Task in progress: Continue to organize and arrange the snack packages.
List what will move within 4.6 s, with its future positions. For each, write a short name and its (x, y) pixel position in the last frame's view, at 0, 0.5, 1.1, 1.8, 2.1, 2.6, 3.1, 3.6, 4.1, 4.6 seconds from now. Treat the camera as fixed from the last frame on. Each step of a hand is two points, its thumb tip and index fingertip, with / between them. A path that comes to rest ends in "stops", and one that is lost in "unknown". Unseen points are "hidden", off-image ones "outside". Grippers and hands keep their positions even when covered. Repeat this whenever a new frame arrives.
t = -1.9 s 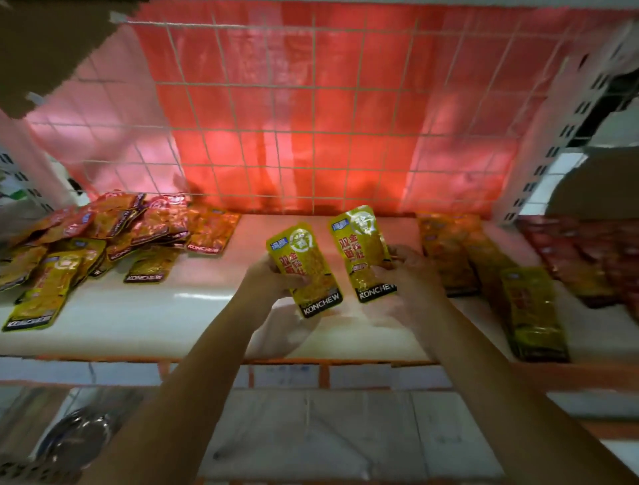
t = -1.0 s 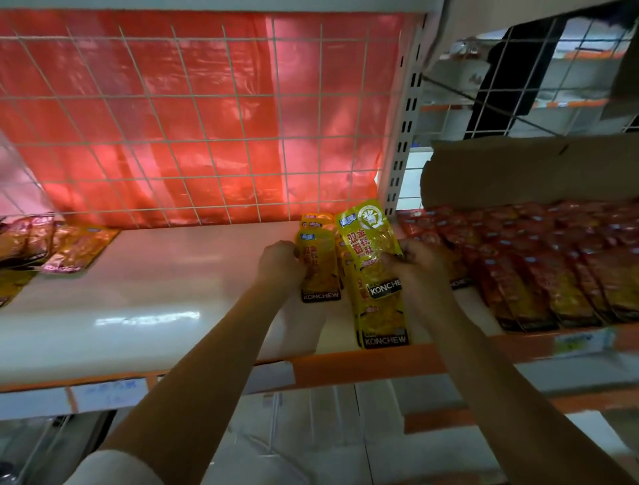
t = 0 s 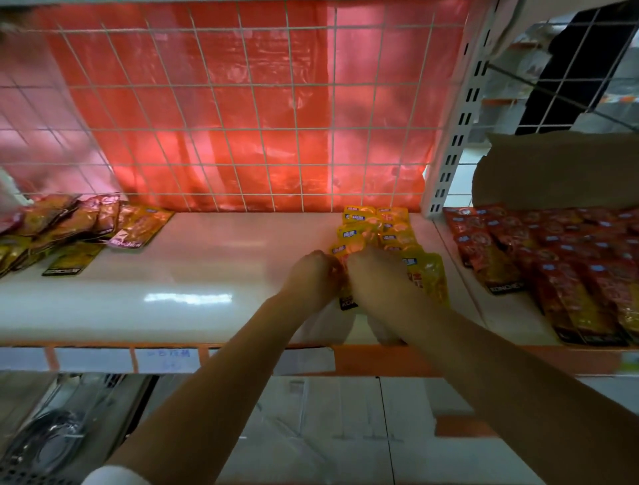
yellow snack packet: outside outside outside outside outside outside outside (55, 217) (209, 240) (313, 271)
yellow snack packet: (141, 227) (141, 227) (141, 227) (141, 227) (141, 227) (143, 221) (135, 249) (184, 235) (293, 240) (366, 282)
yellow snack packet: hidden hidden hidden hidden hidden hidden hidden (127, 250) (95, 258) (95, 258)
left hand: (337, 271)/(339, 270) (345, 254)/(339, 262) (340, 232)/(351, 223) (210, 246)/(213, 225) (86, 252)/(98, 241) outside (1, 273)/outside (64, 224)/(63, 223) (217, 239)/(220, 232) (319, 266)/(317, 258)
right hand: (362, 266)/(356, 265) (375, 235)/(374, 231) (382, 224)/(377, 228) (243, 235)/(238, 224) (158, 240)/(163, 232) (129, 227)/(151, 220) (123, 257)/(144, 230) (172, 243)/(181, 215) (284, 247)/(286, 217) (357, 291)/(376, 241)

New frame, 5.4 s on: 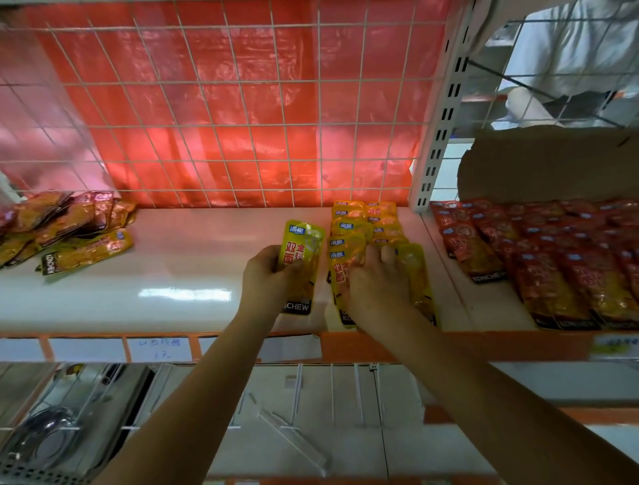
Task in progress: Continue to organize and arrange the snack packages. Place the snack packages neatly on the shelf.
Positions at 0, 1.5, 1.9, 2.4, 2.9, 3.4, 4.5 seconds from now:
yellow snack packet: (298, 267) (356, 292) stops
yellow snack packet: hidden outside outside outside outside outside (198, 242)
yellow snack packet: (87, 252) (87, 252) (87, 252) (93, 250) (95, 258) (67, 252) (275, 243)
left hand: (300, 262)/(301, 254) (91, 276)/(87, 261) outside outside outside outside (197, 249)/(208, 231)
right hand: (347, 281)/(354, 269) (168, 268)/(158, 257) (68, 256)/(76, 244) (67, 257)/(80, 243) (60, 273)/(120, 222) (52, 269)/(64, 237) (268, 244)/(274, 232)

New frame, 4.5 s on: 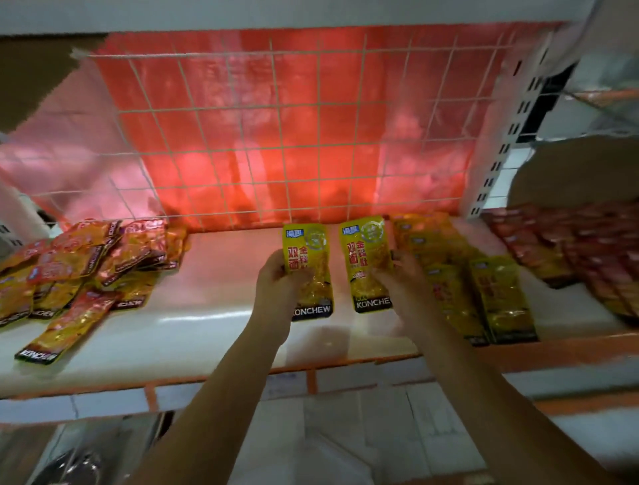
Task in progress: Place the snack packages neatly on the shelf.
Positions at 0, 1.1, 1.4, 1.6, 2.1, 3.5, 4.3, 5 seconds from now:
yellow snack packet: (308, 271) (380, 237) (378, 232) (376, 230) (373, 222) hidden hidden hidden
yellow snack packet: (367, 264) (489, 228) (453, 230) (410, 230) (384, 249) hidden hidden hidden
red snack packet: (2, 262) (2, 262) (2, 262) (2, 262) (2, 262) (2, 262) (20, 259) (23, 275)
yellow snack packet: hidden hidden hidden hidden hidden outside (0, 303) (24, 314)
left hand: (311, 279)/(313, 258) (380, 237)/(379, 231) (419, 231)/(418, 219) (378, 239)/(381, 213) (360, 244)/(354, 240) outside (5, 278)/(19, 272) (32, 283)/(23, 263)
right hand: (363, 266)/(370, 253) (478, 236)/(479, 223) (445, 238)/(440, 227) (440, 231)/(426, 217) (444, 232)/(434, 216) (22, 299)/(25, 287) (4, 305)/(36, 308) (34, 321)/(55, 281)

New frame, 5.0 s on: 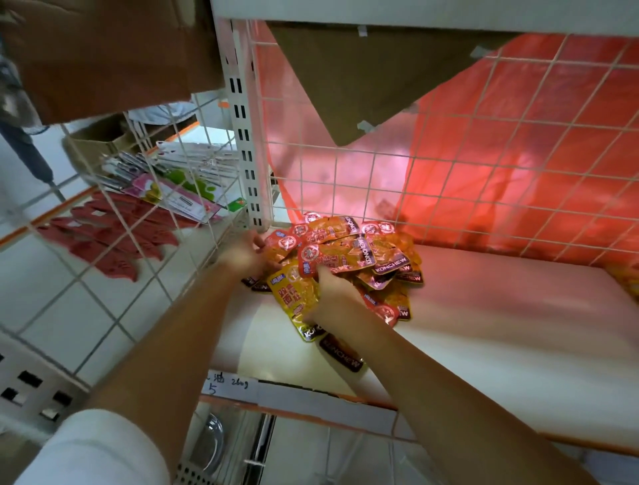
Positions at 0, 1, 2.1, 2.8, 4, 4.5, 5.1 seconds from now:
red snack packet: (270, 256) (442, 267) outside outside outside hidden hidden
yellow snack packet: (298, 301) (504, 293) outside hidden outside stops
red snack packet: (354, 340) (354, 340) (354, 340) (354, 340) (354, 340) (354, 340) (376, 325)
red snack packet: (336, 257) (336, 257) (336, 257) (336, 257) (336, 257) (336, 257) (367, 271)
left hand: (281, 267)/(268, 244) (443, 265)/(455, 252) outside outside outside (577, 342)/(550, 322) (388, 336)/(353, 309)
right hand: (305, 310)/(315, 272) (490, 314)/(492, 295) outside outside outside outside/(621, 334) (384, 280)/(408, 272)

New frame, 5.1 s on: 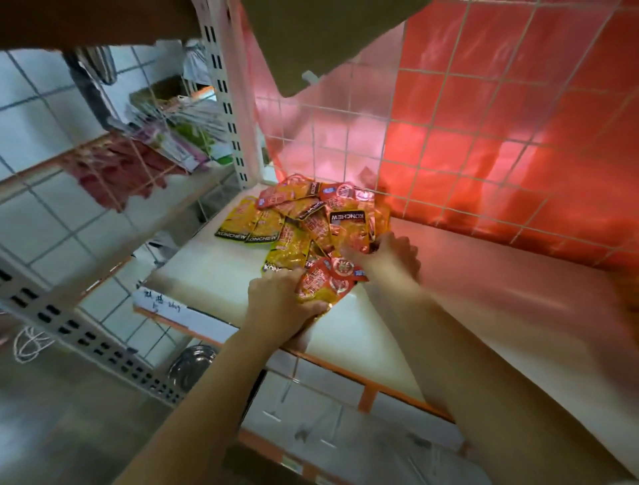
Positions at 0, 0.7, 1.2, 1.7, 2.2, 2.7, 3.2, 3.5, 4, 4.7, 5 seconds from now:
red snack packet: (321, 285) (381, 258) outside outside outside outside outside outside outside outside outside
red snack packet: (348, 240) (450, 264) outside outside outside outside outside hidden hidden hidden hidden
left hand: (326, 296)/(302, 266) (383, 267)/(385, 252) (637, 342)/(628, 309) outside outside outside outside outside outside outside outside
right hand: (339, 244)/(375, 243) (452, 274)/(460, 256) outside/(635, 309) outside outside outside outside outside outside outside outside

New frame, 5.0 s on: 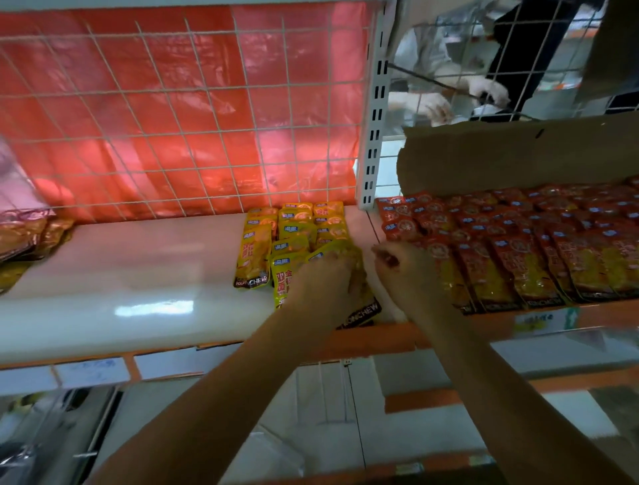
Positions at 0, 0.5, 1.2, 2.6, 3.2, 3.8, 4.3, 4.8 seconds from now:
red snack packet: (423, 278) (408, 276) hidden hidden hidden hidden hidden hidden
yellow snack packet: outside outside outside outside (49, 271) (179, 279) (223, 275) (251, 283)
yellow snack packet: outside outside outside outside (130, 267) (243, 266) (253, 268) (253, 268)
left hand: (359, 267)/(347, 261) (312, 289)/(306, 262) (45, 291)/(43, 273) outside (76, 293)/(69, 273) (204, 299)/(196, 280) (229, 295)/(227, 269) (254, 284)/(235, 286)
right hand: (374, 258)/(369, 246) (340, 287)/(349, 254) (108, 285)/(110, 266) outside/(17, 274) (139, 269)/(141, 262) (253, 259)/(258, 243) (268, 248)/(268, 235) (271, 247)/(272, 238)

